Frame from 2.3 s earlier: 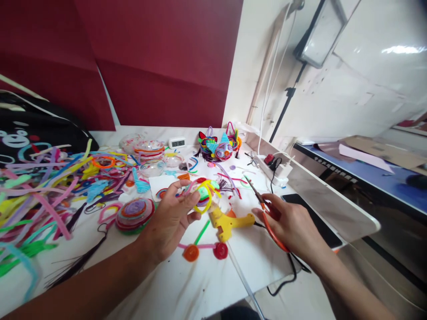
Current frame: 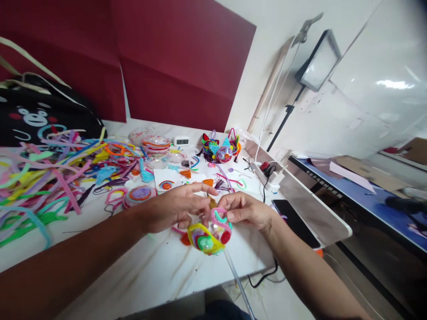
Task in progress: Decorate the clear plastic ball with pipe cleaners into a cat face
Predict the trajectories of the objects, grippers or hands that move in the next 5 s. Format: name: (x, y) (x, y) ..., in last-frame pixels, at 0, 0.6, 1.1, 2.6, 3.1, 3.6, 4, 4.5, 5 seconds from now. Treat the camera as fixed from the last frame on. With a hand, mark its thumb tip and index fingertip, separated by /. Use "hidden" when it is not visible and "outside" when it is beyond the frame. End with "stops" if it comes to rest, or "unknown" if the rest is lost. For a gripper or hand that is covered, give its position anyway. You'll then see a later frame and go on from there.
clear plastic ball with pipe cleaner face: (209, 231) (219, 170) (212, 173) hidden (200, 184) (200, 186) (200, 187) (202, 188) (215, 188)
left hand: (210, 199)/(214, 193) (204, 177)/(208, 172) (201, 171)/(194, 170) unknown
right hand: (228, 218)/(220, 213) (239, 186)/(231, 174) (229, 189)/(224, 177) unknown

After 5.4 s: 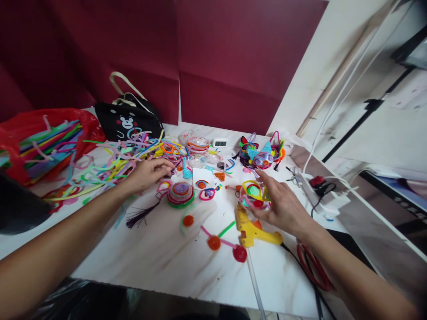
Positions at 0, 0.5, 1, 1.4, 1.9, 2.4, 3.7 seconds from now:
clear plastic ball with pipe cleaner face: (254, 196) (265, 202) (270, 206) (267, 206) (252, 201) (218, 205) (215, 207)
left hand: (172, 171)/(174, 169) (209, 189)/(211, 187) (212, 169)/(209, 173) (212, 160)/(211, 164) (201, 163)/(203, 161) (157, 169)/(159, 165) (161, 171)/(162, 174)
right hand: (251, 204)/(255, 170) (264, 213)/(269, 178) (268, 217)/(274, 180) (268, 217)/(273, 182) (251, 212)/(251, 179) (217, 219)/(213, 186) (227, 201)/(226, 193)

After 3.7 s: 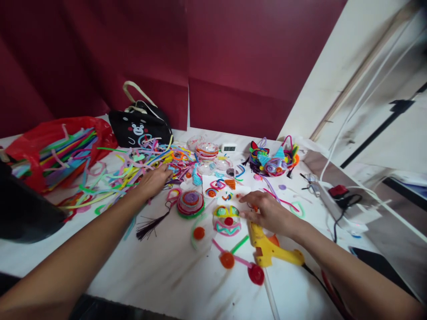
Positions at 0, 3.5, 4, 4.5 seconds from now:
short blue pipe cleaner piece: (241, 171) hidden (325, 177) (257, 237)
right hand: (241, 213)/(238, 203) (245, 173)/(245, 171) (321, 188)/(327, 189) (255, 251)/(258, 245)

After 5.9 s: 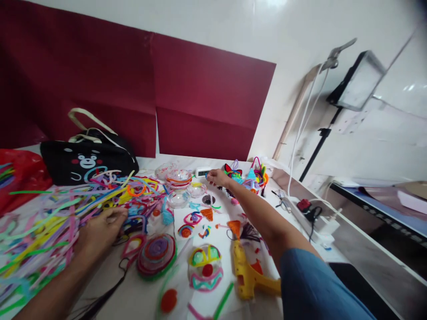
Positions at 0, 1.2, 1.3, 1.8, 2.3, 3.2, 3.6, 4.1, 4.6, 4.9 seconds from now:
orange-handled scissors: outside outside outside outside outside (333, 296) (346, 313) (333, 306) (339, 300) (344, 287)
short blue pipe cleaner piece: hidden (237, 254) (244, 259) (251, 262) (253, 264) (253, 240) (279, 245) (301, 248) (314, 260) (315, 252)
right hand: (203, 180)/(203, 178) (244, 273)/(245, 263) (246, 276)/(249, 267) (262, 279)/(256, 264) (279, 255)/(276, 249) (343, 311)/(340, 297) (329, 306)/(316, 280) (312, 298)/(310, 290) (315, 284)/(324, 293) (314, 265)/(335, 287)

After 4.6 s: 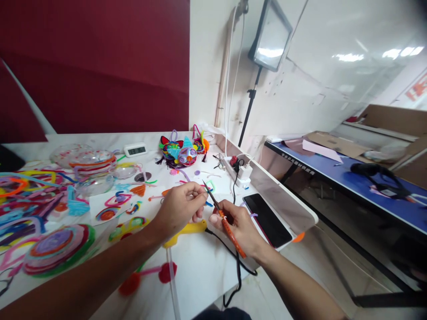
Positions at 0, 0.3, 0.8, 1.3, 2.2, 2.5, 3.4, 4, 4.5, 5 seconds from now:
clear plastic ball with pipe cleaner face: (128, 230) (128, 230) (128, 230) (128, 230) (128, 230) (128, 230) (128, 230) (128, 230) (126, 241) (125, 243)
orange-handled scissors: (225, 223) (230, 213) (231, 215) (227, 219) (229, 213) (227, 214) (233, 217) stops
short blue pipe cleaner piece: (207, 203) (213, 196) (208, 182) (207, 184) (205, 184) (193, 192) (179, 205) (150, 211) (137, 220) (133, 226)
left hand: (209, 195)/(205, 198) (213, 189)/(210, 194) (210, 183)/(204, 179) (211, 185)/(203, 182) (206, 185)/(201, 181) (197, 196)/(195, 188) (178, 212)/(177, 219) (144, 217)/(147, 229) (120, 249)/(118, 229) (120, 258)/(124, 234)
right hand: (210, 219)/(219, 222) (214, 206)/(227, 216) (215, 211)/(224, 216) (211, 214)/(221, 221) (214, 207)/(226, 215) (228, 216)/(227, 210) (182, 209)/(186, 212) (152, 217)/(157, 216) (138, 222)/(144, 221) (134, 228)/(141, 228)

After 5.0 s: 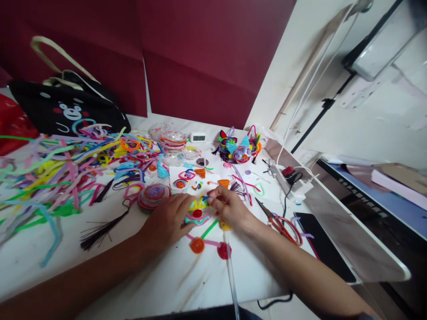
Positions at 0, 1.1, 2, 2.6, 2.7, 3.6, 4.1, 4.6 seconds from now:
clear plastic ball with pipe cleaner face: (197, 209) (204, 219) (216, 201) (212, 210) (212, 211) (207, 212) stops
short blue pipe cleaner piece: (207, 197) (212, 198) (231, 188) (212, 198) (211, 199) (206, 203) stops
left hand: (192, 218)/(198, 201) (189, 231)/(199, 212) (212, 202)/(215, 199) (210, 210)/(212, 202) (209, 209)/(211, 202) (208, 207)/(206, 206) stops
right hand: (208, 199)/(212, 202) (209, 209)/(217, 200) (233, 189)/(231, 194) (218, 198)/(217, 201) (217, 199)/(217, 203) (213, 202)/(210, 206) (209, 202)/(210, 206) (217, 201)/(214, 206)

